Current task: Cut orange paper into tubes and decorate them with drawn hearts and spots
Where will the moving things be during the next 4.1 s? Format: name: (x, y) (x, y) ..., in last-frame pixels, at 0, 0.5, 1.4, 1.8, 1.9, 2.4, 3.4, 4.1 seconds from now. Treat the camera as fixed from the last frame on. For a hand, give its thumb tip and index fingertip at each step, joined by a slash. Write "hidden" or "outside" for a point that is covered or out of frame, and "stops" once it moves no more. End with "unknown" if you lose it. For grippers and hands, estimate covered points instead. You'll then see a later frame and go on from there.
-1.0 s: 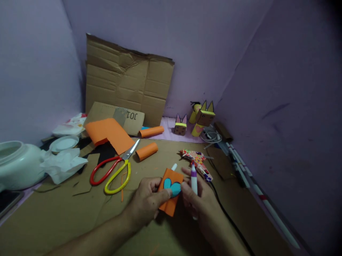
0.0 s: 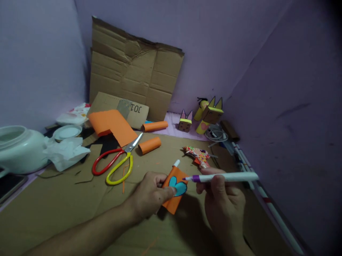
white marker with purple collar: (221, 178) (218, 190) (210, 193) (210, 191) (210, 191) (212, 188) (211, 184) (210, 185)
right hand: (212, 173)/(200, 173) (197, 190)/(191, 185) (187, 192)/(183, 188) (189, 189)/(184, 186) (189, 189)/(185, 186) (192, 185)/(187, 183) (193, 180)/(189, 179) (191, 181)/(187, 181)

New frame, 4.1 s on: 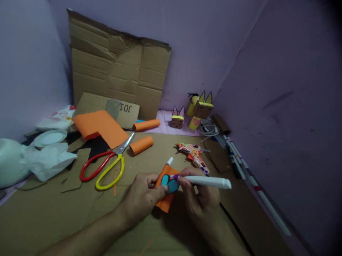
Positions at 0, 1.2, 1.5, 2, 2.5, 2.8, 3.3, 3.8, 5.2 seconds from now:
orange paper tube with blue heart: (167, 188) (165, 182) (167, 184) (167, 185) (165, 182) (165, 183) (166, 184) (166, 184) (169, 186)
white marker with purple collar: (201, 181) (201, 170) (198, 174) (198, 174) (209, 182) (203, 185) (201, 185) (203, 183) (192, 180)
left hand: (172, 185)/(166, 194) (170, 179)/(163, 190) (174, 183)/(169, 191) (173, 184)/(168, 191) (171, 182)/(162, 191) (170, 183)/(165, 190) (169, 183)/(166, 191) (169, 184)/(163, 192) (174, 186)/(168, 194)
right hand: (183, 178)/(178, 179) (182, 171)/(186, 161) (173, 182)/(181, 169) (174, 178)/(181, 167) (192, 176)/(186, 177) (183, 181)/(180, 181) (181, 181)/(179, 181) (184, 178)/(182, 179) (172, 181)/(178, 169)

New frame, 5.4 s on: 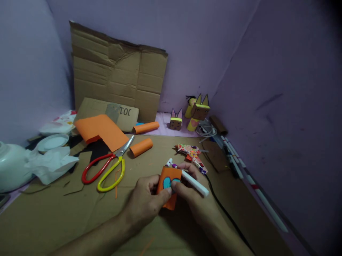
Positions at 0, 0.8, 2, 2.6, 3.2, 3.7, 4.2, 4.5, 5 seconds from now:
orange paper tube with blue heart: (169, 187) (162, 203) (159, 200) stops
white marker with purple collar: (190, 179) (181, 187) (184, 222) (185, 222) (186, 223) (187, 222) (184, 224) (184, 226) (185, 228)
left hand: (174, 189)/(170, 194) (161, 200)/(166, 186) (158, 195)/(162, 185) stops
right hand: (173, 182)/(178, 170) (167, 188)/(171, 177) (165, 214)/(161, 208) (166, 213)/(161, 209) (166, 214)/(162, 213) (168, 214)/(163, 216) (167, 216)/(164, 211) (168, 218)/(164, 217) (170, 219)/(166, 220)

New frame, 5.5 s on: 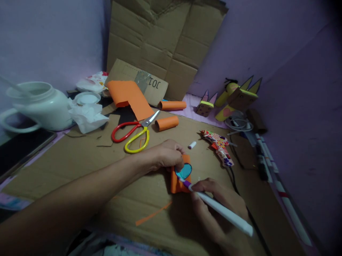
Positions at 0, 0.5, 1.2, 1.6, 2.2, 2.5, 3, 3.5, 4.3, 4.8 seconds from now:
white marker with purple collar: (215, 205) (219, 205) (240, 190) (213, 179) (234, 208) (231, 213) (228, 211) (226, 210) (224, 211) (223, 214)
right hand: (196, 192)/(192, 194) (199, 192)/(196, 196) (217, 175)/(214, 168) (197, 176)/(198, 165) (217, 189)/(209, 187) (215, 195)/(207, 197) (212, 194)/(204, 194) (211, 195)/(203, 197) (208, 195)/(200, 197) (206, 196)/(199, 198)

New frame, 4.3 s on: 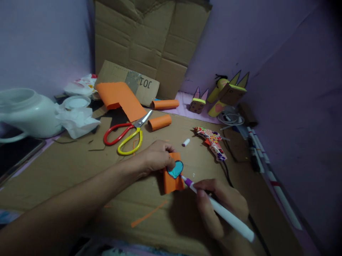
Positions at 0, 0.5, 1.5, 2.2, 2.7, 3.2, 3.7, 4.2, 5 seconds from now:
orange paper tube with blue heart: (173, 173) (173, 173) (179, 169) (181, 172) (178, 176) (178, 176) (181, 168) (183, 178) (183, 182)
white marker with purple collar: (216, 206) (214, 208) (209, 176) (209, 191) (205, 191) (248, 189) (210, 176) (210, 182) (212, 185)
left hand: (173, 170)/(177, 160) (172, 169)/(176, 160) (180, 169)/(180, 156) (193, 175)/(183, 168) (188, 180)/(182, 172) (184, 179)/(178, 173) (186, 170)/(180, 163) (191, 183)/(184, 173) (192, 185)/(187, 174)
right hand: (200, 191)/(193, 193) (198, 192)/(192, 195) (188, 178)/(194, 167) (191, 180)/(195, 179) (186, 182)/(190, 180) (236, 176)/(214, 164) (202, 173)/(191, 165) (197, 187)/(187, 173) (201, 192)/(192, 178)

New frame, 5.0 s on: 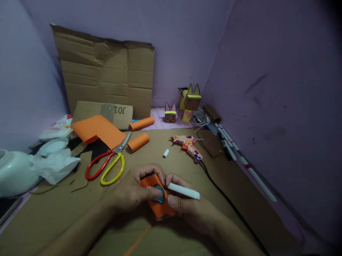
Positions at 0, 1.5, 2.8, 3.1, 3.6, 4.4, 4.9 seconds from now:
orange paper tube with blue heart: (158, 196) (159, 191) (156, 189) (157, 190) (156, 189) stops
white marker with purple collar: (182, 190) (186, 195) (189, 189) (187, 189) (190, 187) stops
left hand: (165, 196)/(162, 187) (164, 188)/(165, 170) (156, 184)/(163, 169) stops
right hand: (169, 200)/(168, 188) (166, 190)/(177, 192) (168, 186)/(163, 183) (166, 187)/(161, 185) (169, 185)/(164, 182) (170, 186)/(166, 184) (170, 187)/(165, 187)

